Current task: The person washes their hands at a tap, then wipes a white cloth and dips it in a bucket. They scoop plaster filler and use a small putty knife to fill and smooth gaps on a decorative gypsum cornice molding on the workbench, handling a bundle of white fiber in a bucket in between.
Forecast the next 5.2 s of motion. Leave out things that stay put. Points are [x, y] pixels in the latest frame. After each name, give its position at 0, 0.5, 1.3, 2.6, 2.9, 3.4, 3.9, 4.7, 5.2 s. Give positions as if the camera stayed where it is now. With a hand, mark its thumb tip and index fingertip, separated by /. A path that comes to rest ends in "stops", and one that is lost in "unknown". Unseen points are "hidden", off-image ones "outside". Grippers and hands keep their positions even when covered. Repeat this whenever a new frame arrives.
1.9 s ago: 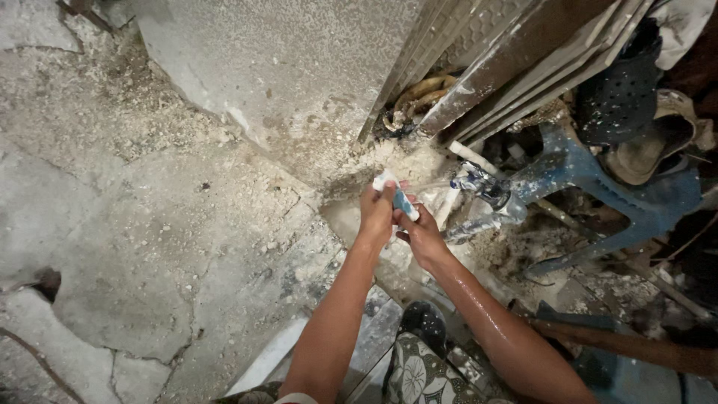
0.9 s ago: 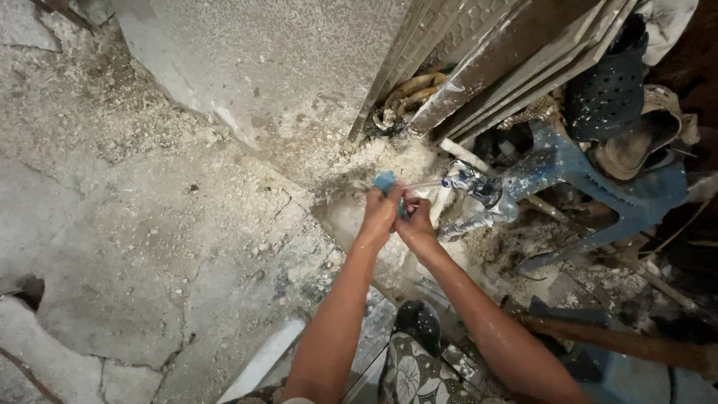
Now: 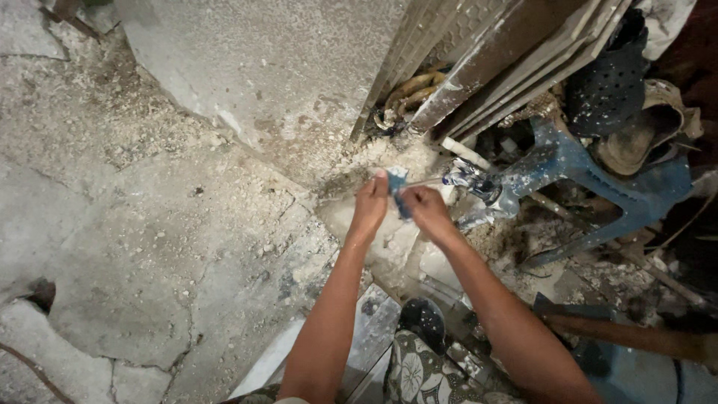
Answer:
blue plastic scraper: [398, 193] [401, 200] [397, 203] [397, 193] [397, 199] [400, 211] [404, 222] [415, 199] [423, 182]
left hand: [383, 172]/[398, 186] [391, 176]/[405, 182] [410, 176]/[411, 177] [367, 174]/[395, 176] [386, 171]/[395, 180] [420, 177]/[410, 161] [396, 179]/[401, 187] [447, 190]/[424, 170] [381, 160]/[388, 168]
right hand: [401, 190]/[400, 205] [403, 198]/[400, 210] [397, 204]/[396, 214] [395, 201]/[391, 196] [391, 207]/[386, 197] [398, 181]/[416, 179] [397, 200]/[383, 205] [435, 177]/[417, 162] [421, 169]/[408, 167]

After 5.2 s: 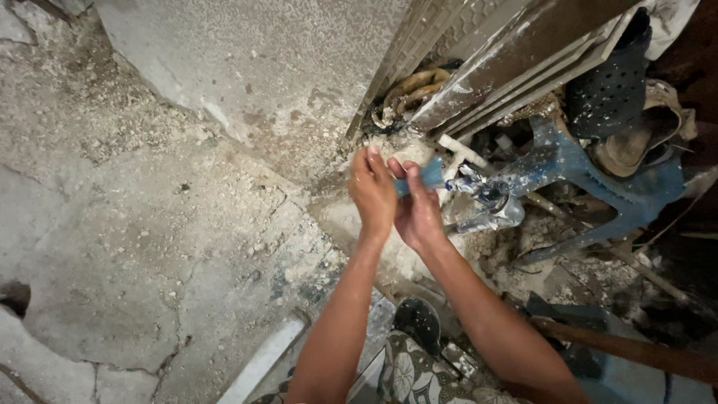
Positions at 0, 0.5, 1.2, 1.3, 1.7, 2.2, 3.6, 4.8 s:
blue plastic scraper: [417, 178] [426, 188] [396, 206] [408, 212] [415, 189] [369, 264] outside hidden
left hand: [374, 155]/[381, 163] [395, 173]/[396, 179] [476, 184]/[465, 171] [502, 199]/[485, 205] [417, 185]/[400, 148] [312, 275]/[265, 217] outside unknown
right hand: [415, 166]/[402, 162] [440, 154]/[429, 164] [430, 157]/[410, 155] [424, 157]/[406, 154] [380, 190]/[363, 191] [333, 205]/[316, 200] outside outside

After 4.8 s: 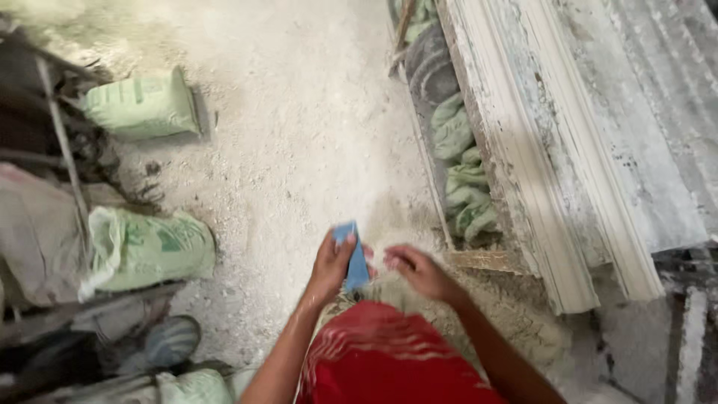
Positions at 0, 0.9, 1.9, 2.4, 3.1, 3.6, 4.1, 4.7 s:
blue plastic scraper: [352, 256] [342, 63] outside outside outside stops
left hand: [351, 235]/[355, 233] [340, 71]/[336, 68] outside outside outside outside outside outside
right hand: [396, 259]/[387, 251] [363, 69]/[366, 75] outside unknown

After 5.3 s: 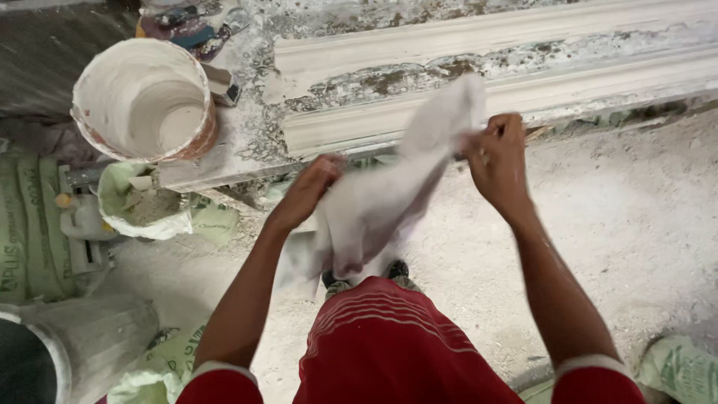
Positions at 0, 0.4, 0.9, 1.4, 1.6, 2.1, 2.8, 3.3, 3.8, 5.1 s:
white cloth: [387, 196] [400, 231] [378, 211] [369, 237] [349, 239] [456, 241] [408, 239] [388, 208] [404, 225] [441, 228]
left hand: [345, 182]/[353, 196] [423, 238]/[441, 255] [381, 183]/[404, 192] [351, 189]/[378, 197] [332, 191]/[359, 201] [427, 232]/[437, 260] [389, 204]/[409, 248] [404, 121]/[422, 130] [436, 222]/[423, 196] [415, 198]/[432, 187]
right hand: [463, 145]/[462, 138] [354, 141]/[354, 143] [384, 183]/[370, 189] [362, 214]/[348, 223] [379, 254]/[366, 250] [412, 201]/[392, 194] [414, 245]/[399, 238] [413, 172]/[395, 156] [411, 176]/[394, 167] [426, 182]/[415, 169]

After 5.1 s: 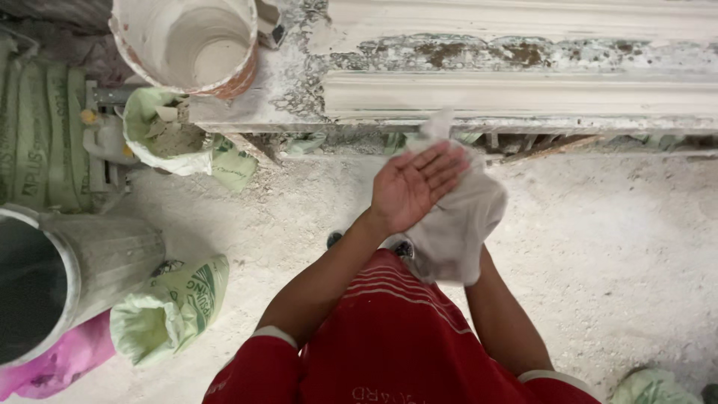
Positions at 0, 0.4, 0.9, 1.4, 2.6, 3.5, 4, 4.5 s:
white cloth: [458, 219] [395, 195] [420, 171] [434, 218] [408, 195] outside outside hidden
left hand: [440, 184]/[460, 176] [406, 165]/[409, 158] [398, 201]/[385, 174] [419, 202]/[433, 196] [399, 244]/[406, 219] [440, 13]/outside outside outside
right hand: [453, 169]/[445, 153] [407, 153]/[403, 141] [411, 170]/[406, 160] [454, 182]/[449, 172] [460, 167]/[464, 142] [425, 43]/outside outside [427, 57]/[423, 37]

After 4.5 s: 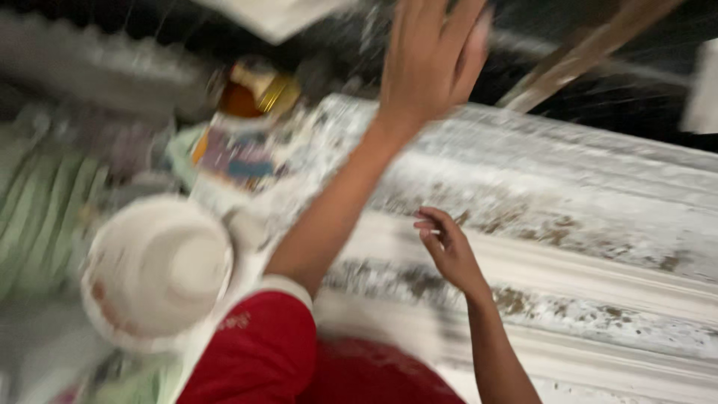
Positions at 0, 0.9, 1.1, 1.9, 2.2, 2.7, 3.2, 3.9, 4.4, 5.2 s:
plaster-coated orange bucket: [157, 273] [208, 257] [233, 255] [252, 255] [227, 245] [160, 174] [204, 154] [223, 167] [204, 152] [204, 152]
small rectangular plaster-coated scoop: [248, 230] [292, 229] [310, 232] [263, 240] [201, 238] [154, 192] [210, 171] [229, 177] [215, 166] [215, 166]
putty knife with patterned handle: [284, 169] [284, 169] [284, 169] [284, 169] [284, 169] [284, 169] [284, 169] [284, 169] [304, 185] [239, 260]
left hand: [470, 26]/outside [169, 251]/[155, 241] [198, 261]/[194, 259] [238, 270]/[239, 278] [216, 269]/[217, 273] [147, 231]/[158, 239] [202, 182]/[216, 188] [227, 199]/[227, 204] [234, 236]/[219, 224] [286, 257]/[273, 233]
right hand: [422, 233]/[422, 210] [339, 236]/[328, 228] [352, 232]/[346, 225] [358, 273]/[358, 262] [281, 267]/[280, 253] [249, 216]/[243, 193] [346, 296]/[348, 284] [333, 273]/[334, 250] [340, 232]/[348, 218] [306, 268]/[309, 258]

